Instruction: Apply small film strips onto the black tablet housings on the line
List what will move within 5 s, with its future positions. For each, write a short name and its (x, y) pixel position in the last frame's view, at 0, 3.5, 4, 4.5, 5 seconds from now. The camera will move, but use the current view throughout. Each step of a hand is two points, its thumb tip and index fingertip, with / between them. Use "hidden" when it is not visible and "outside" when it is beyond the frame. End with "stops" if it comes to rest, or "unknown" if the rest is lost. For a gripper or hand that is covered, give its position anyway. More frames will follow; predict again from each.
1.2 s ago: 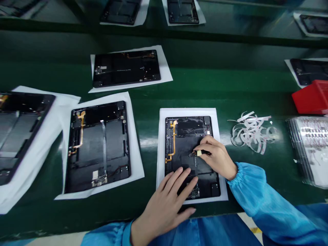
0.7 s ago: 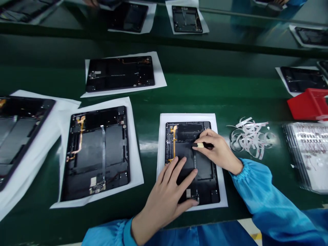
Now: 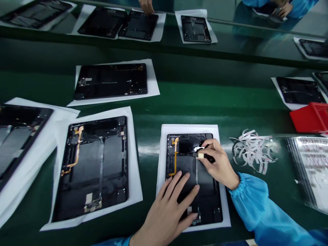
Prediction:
black tweezers with tape wrap: (202, 156) (224, 179) (234, 172) (230, 161) (227, 159)
black tablet housing: (194, 179) (132, 65) stops
black tablet housing: (111, 81) (170, 195) (182, 188) (183, 182) (183, 182)
white protective sheet: (115, 83) (173, 194) (190, 190) (189, 183) (189, 183)
left hand: (194, 209)/(199, 188) (154, 145)/(163, 138) (187, 137)/(192, 129) (198, 154)/(199, 156) (196, 156)/(197, 158)
right hand: (201, 155)/(197, 156) (222, 177)/(206, 178) (226, 170)/(222, 173) (213, 157)/(214, 156) (210, 156)/(211, 156)

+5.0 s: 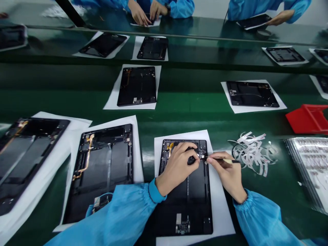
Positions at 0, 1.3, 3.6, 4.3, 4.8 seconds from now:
black tweezers with tape wrap: (225, 161) (230, 163) (223, 189) (226, 198) (232, 223)
right hand: (209, 158)/(210, 158) (214, 160)/(215, 160) (226, 182)/(218, 181) (237, 189)/(221, 176) (221, 205)/(215, 187)

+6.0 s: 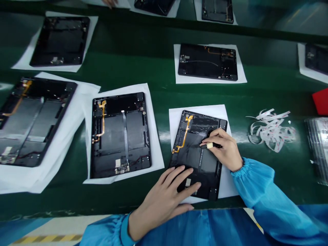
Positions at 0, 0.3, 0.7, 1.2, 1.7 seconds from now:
left hand: (193, 207)/(200, 184) (194, 208)/(199, 178) (194, 208)/(200, 177) (199, 205)/(199, 172) (202, 189)/(201, 163)
right hand: (205, 143)/(201, 143) (205, 142)/(201, 143) (207, 142)/(202, 142) (207, 142)/(202, 142) (207, 143)/(201, 136)

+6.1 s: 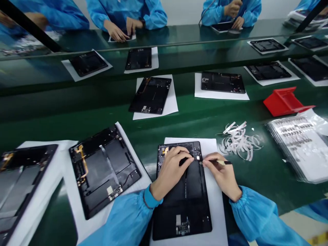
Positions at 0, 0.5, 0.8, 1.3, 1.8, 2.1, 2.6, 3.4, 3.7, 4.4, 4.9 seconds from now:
black tweezers with tape wrap: (218, 162) (219, 161) (218, 162) (219, 164) (219, 163) (215, 162) (215, 162) (219, 161) (212, 172) (177, 237) outside
white film backing strip: hidden hidden hidden hidden hidden hidden hidden hidden hidden (170, 228) (188, 212)
left hand: (191, 159)/(193, 161) (191, 160)/(191, 164) (191, 161)/(192, 164) (191, 160)/(192, 163) (191, 160)/(191, 163) (191, 161)/(191, 163) (191, 161)/(191, 163) (186, 179)/(183, 167) (185, 205)/(179, 182) (169, 238)/(165, 245) (189, 227)/(200, 235)
right hand: (204, 160)/(205, 162) (205, 159)/(206, 162) (205, 160)/(206, 165) (206, 161)/(206, 164) (205, 161)/(206, 163) (202, 161)/(203, 162) (202, 162)/(202, 162) (214, 160)/(212, 163) (204, 172)/(198, 171) (188, 226)/(170, 213) outside/(192, 221)

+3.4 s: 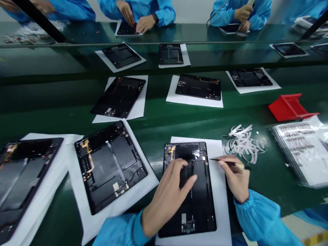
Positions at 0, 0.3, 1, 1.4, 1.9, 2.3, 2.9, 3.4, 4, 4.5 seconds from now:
black tweezers with tape wrap: (227, 162) (220, 172) (186, 234) outside (212, 191) (260, 154) (205, 170) (196, 163) stops
black tablet housing: (187, 188) (189, 184) (189, 184) (189, 184) (189, 184) (189, 184) (189, 184) (191, 179) stops
white film backing strip: hidden hidden (179, 225) (197, 211) (200, 194) (248, 146) hidden hidden hidden hidden
left hand: (193, 178)/(190, 166) (192, 204)/(185, 181) (180, 234)/(174, 242) (199, 225)/(208, 233) unknown
right hand: (222, 161)/(219, 164) (212, 172)/(205, 171) (197, 224)/(179, 210) (222, 245)/(201, 219) (220, 185)/(204, 182) (263, 155)/(254, 146) (193, 172)/(194, 174) (194, 162)/(189, 163) stops

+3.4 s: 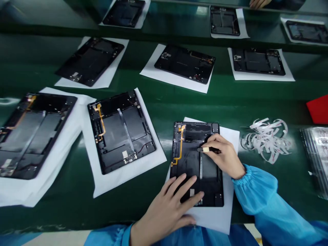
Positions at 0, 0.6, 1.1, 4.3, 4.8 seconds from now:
black tweezers with tape wrap: (208, 150) (207, 150) (206, 150) (202, 118) (304, 172)
black tablet housing: (196, 164) (196, 164) (196, 163) (145, 55) (145, 55)
black tablet housing: (184, 64) (184, 64) (184, 64) (185, 181) (209, 189)
white protective sheet: (178, 68) (178, 68) (178, 68) (210, 166) (216, 174)
left hand: (191, 220)/(203, 194) (191, 213)/(203, 194) (191, 213)/(203, 193) unknown
right hand: (205, 148)/(200, 148) (206, 148)/(200, 149) (206, 148)/(199, 150) (194, 123)/(197, 122) (280, 161)/(261, 163)

